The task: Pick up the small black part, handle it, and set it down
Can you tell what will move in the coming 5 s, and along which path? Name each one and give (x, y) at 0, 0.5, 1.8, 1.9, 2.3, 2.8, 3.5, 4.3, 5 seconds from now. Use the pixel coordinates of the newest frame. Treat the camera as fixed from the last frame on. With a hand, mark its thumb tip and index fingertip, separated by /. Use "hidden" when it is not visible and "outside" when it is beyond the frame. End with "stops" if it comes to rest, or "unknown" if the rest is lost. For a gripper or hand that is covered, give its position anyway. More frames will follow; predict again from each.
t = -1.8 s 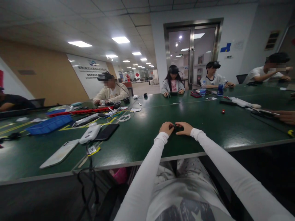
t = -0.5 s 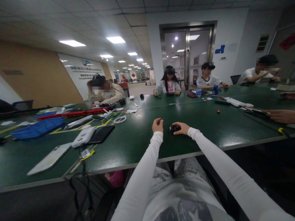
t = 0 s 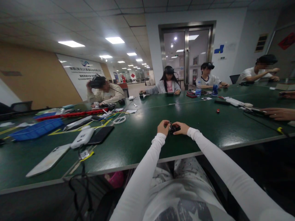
small black part: (175, 128) (173, 127) (117, 138) (117, 138) (118, 138) (125, 135) (176, 128) stops
left hand: (169, 124)/(168, 122) (168, 127)/(169, 125) (116, 136)/(114, 135) (116, 135)/(114, 135) (117, 136)/(115, 135) (125, 135)/(125, 133) (175, 128)/(175, 126) (173, 128)/(174, 126) (153, 122)/(152, 121)

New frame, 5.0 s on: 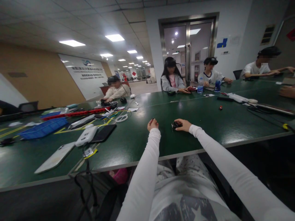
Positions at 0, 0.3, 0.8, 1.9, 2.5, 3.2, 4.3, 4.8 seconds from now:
small black part: (177, 125) (176, 125) (155, 124) (126, 132) (126, 132) (126, 131) (158, 126) (177, 126)
left hand: (154, 119)/(153, 119) (166, 119)/(164, 118) (155, 125)/(155, 122) (124, 130)/(122, 130) (124, 131)/(122, 130) (125, 131)/(124, 130) (159, 127)/(159, 124) (174, 127)/(174, 124)
right hand: (177, 130)/(175, 121) (176, 126)/(175, 119) (177, 121)/(177, 118) (177, 124)/(177, 119) (176, 124)/(177, 120) (177, 125)/(177, 120) (176, 131)/(174, 121) (176, 133)/(174, 122)

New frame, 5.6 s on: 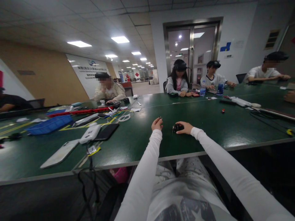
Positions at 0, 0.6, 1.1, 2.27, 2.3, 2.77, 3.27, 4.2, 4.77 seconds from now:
small black part: (178, 128) (179, 127) (176, 127) (120, 133) (120, 133) (121, 133) (121, 132) (121, 132) (141, 129)
left hand: (162, 119)/(160, 118) (173, 125)/(172, 122) (171, 125)/(170, 122) (118, 131)/(117, 129) (119, 131)/(117, 129) (119, 131)/(117, 130) (120, 131)/(119, 130) (121, 131)/(118, 131) (141, 129)/(141, 127)

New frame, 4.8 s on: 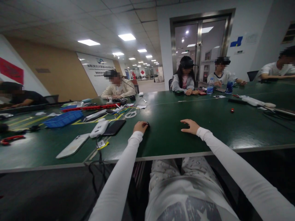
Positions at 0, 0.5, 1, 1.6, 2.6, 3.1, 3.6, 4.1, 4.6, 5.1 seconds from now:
small black part: (147, 125) (184, 125) (184, 125) (184, 123) stops
left hand: (147, 125)/(147, 124) (180, 126)/(180, 124) (183, 128)/(183, 124) (177, 120)/(176, 116) (171, 119)/(171, 118) (173, 119)/(173, 117) (176, 120)/(175, 118) (181, 125)/(181, 121) (181, 125)/(181, 122) (178, 121)/(177, 118)

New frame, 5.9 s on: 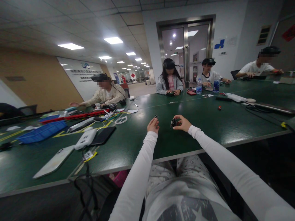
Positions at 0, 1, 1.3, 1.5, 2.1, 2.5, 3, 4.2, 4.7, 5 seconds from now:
small black part: (175, 123) (174, 125) (168, 126) (154, 127) (121, 135) stops
left hand: (157, 118)/(156, 118) (172, 128)/(172, 125) (166, 127)/(167, 125) (151, 128)/(152, 125) (116, 133)/(114, 132) (119, 133)/(117, 133) (118, 132)/(116, 132) (117, 134)/(115, 134) (119, 134)/(117, 134) (120, 134)/(118, 134)

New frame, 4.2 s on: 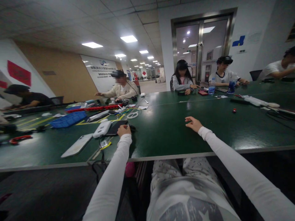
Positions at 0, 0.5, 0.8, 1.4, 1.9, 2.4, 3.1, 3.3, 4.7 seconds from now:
left hand: (129, 127)/(127, 126) (131, 126)/(129, 126) (132, 127)/(129, 127) (132, 127)/(131, 126) (132, 127)/(132, 126) (132, 127)/(133, 126) (133, 127)/(134, 125) (133, 127)/(134, 125) (130, 127)/(129, 128)

